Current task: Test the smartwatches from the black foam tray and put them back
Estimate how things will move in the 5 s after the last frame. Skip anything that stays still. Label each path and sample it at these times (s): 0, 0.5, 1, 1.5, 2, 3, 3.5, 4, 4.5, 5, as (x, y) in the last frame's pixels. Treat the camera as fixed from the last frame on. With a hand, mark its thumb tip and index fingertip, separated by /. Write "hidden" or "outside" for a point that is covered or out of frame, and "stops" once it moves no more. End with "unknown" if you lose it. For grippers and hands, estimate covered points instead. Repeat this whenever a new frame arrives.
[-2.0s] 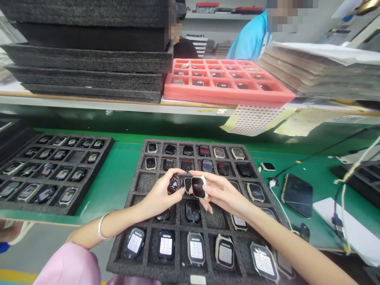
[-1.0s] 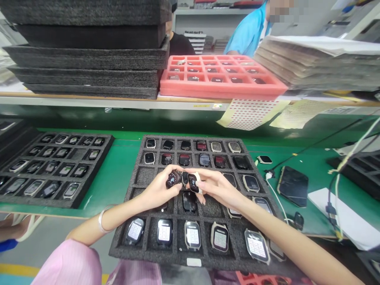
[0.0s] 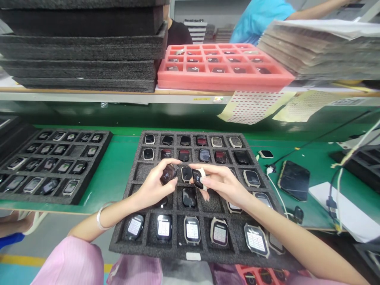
black smartwatch: (168, 174) (175, 173) (176, 175) (172, 175) (171, 179) (171, 177) (170, 176) (170, 177) (175, 174) (177, 176)
left hand: (176, 178)/(181, 163) (177, 174)/(181, 161) (176, 174)/(183, 164) (180, 182)/(181, 168) (179, 184)/(182, 172) (176, 181)/(181, 171) (176, 180)/(180, 171) (177, 181)/(179, 170) (178, 177)/(182, 164) (178, 176)/(184, 166)
right hand: (200, 179)/(189, 164) (198, 173)/(189, 165) (198, 174)/(189, 163) (196, 181)/(186, 166) (195, 185)/(184, 169) (196, 185)/(185, 172) (196, 185)/(185, 172) (197, 185)/(186, 170) (198, 178)/(189, 171) (199, 174)/(191, 165)

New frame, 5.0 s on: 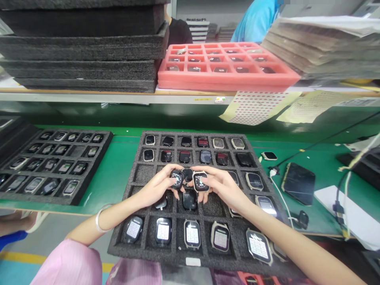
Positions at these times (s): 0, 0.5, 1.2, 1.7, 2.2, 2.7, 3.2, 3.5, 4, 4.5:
black smartwatch: (176, 179) (176, 179) (174, 183) (173, 187) (131, 202) (136, 198) stops
gold-framed smartwatch: (201, 181) (199, 182) (214, 206) stops
black smartwatch: (189, 201) (189, 201) (189, 201) (188, 205) (193, 188) (193, 195) (198, 186) (200, 184) (198, 185) (200, 191)
black smartwatch: (161, 203) (161, 203) (161, 203) (161, 203) (161, 203) (161, 198) (171, 188) (179, 182) (174, 184) (174, 187)
left hand: (178, 178)/(184, 169) (178, 180)/(184, 169) (184, 181)/(183, 173) (181, 183)/(182, 172) (147, 207)/(145, 190) (161, 196)/(162, 192) (177, 189)/(176, 187) (184, 172)/(187, 162) (183, 189)/(185, 173) (181, 192)/(185, 178)
right hand: (199, 177)/(191, 167) (196, 190)/(191, 167) (203, 210)/(192, 200) (185, 208)/(183, 204) (192, 184)/(183, 171) (196, 195)/(181, 174) (202, 187)/(189, 170) (203, 184)/(192, 168) (201, 185)/(190, 169) (201, 193)/(189, 176)

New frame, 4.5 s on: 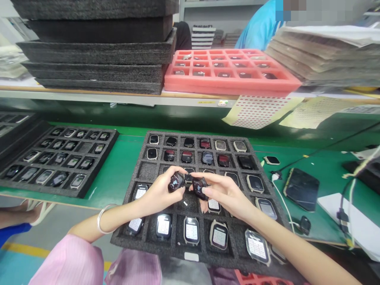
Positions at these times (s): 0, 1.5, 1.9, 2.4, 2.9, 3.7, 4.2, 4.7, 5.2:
black smartwatch: (201, 188) (203, 189) (201, 183) (202, 184) (199, 184) (204, 190) (205, 197) (208, 195) (202, 189)
left hand: (182, 189)/(187, 176) (179, 187)/(184, 174) (183, 181)/(186, 168) (182, 180)/(189, 171) (186, 190)/(188, 174) (182, 189)/(185, 179) unknown
right hand: (202, 189)/(190, 173) (204, 188)/(193, 173) (202, 180)/(194, 171) (202, 180)/(193, 169) (200, 186)/(191, 170) (204, 193)/(190, 176) (211, 221)/(186, 186) (209, 208)/(189, 183) (201, 194)/(189, 177)

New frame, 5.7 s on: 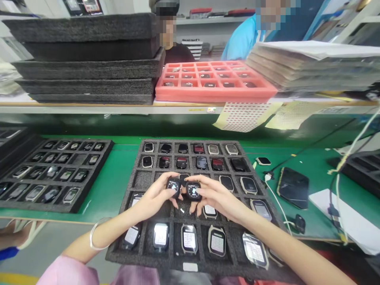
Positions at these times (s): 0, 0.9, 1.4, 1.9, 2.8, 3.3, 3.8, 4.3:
left hand: (178, 190)/(181, 176) (180, 197)/(181, 183) (178, 199)/(180, 186) (176, 199)/(180, 187) (175, 196)/(178, 184) (175, 194)/(177, 180) (174, 190)/(182, 177) (178, 192)/(182, 178)
right hand: (195, 189)/(186, 180) (194, 193)/(184, 181) (193, 199)/(182, 186) (194, 201)/(183, 187) (194, 199)/(183, 183) (197, 197)/(186, 178) (193, 189)/(186, 178) (193, 190)/(186, 178)

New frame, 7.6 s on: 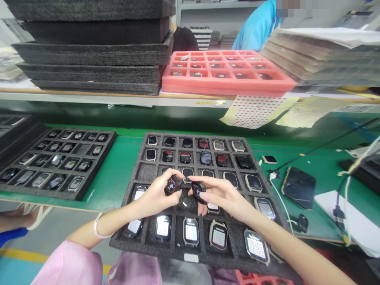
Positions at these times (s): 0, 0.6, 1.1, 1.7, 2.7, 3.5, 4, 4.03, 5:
black smartwatch: (199, 192) (201, 184) (198, 187) (198, 191) (197, 194) stops

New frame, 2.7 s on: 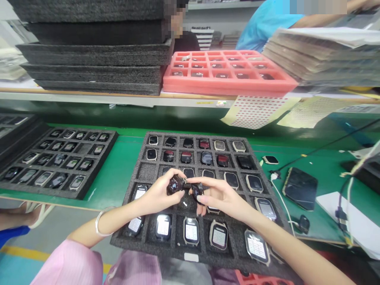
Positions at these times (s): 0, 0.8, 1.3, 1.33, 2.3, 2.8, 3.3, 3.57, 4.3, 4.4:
black smartwatch: (198, 193) (198, 193) (198, 193) (198, 193) (199, 194) (202, 187) (201, 188) (200, 188) (185, 196) (185, 196)
left hand: (182, 193)/(185, 180) (181, 192)/(184, 179) (181, 191)/(184, 177) (181, 191)/(184, 178) (179, 190)/(181, 179) (178, 182)/(184, 173) (179, 185)/(185, 175) (180, 187)/(186, 176) (174, 184)/(176, 176) (173, 182)/(175, 176)
right hand: (197, 196)/(186, 181) (197, 197)/(186, 181) (197, 196)/(186, 181) (197, 196)/(186, 181) (199, 197)/(187, 181) (200, 185)/(192, 173) (199, 187)/(189, 172) (197, 194)/(190, 175) (191, 188)/(185, 178) (193, 182)/(187, 175)

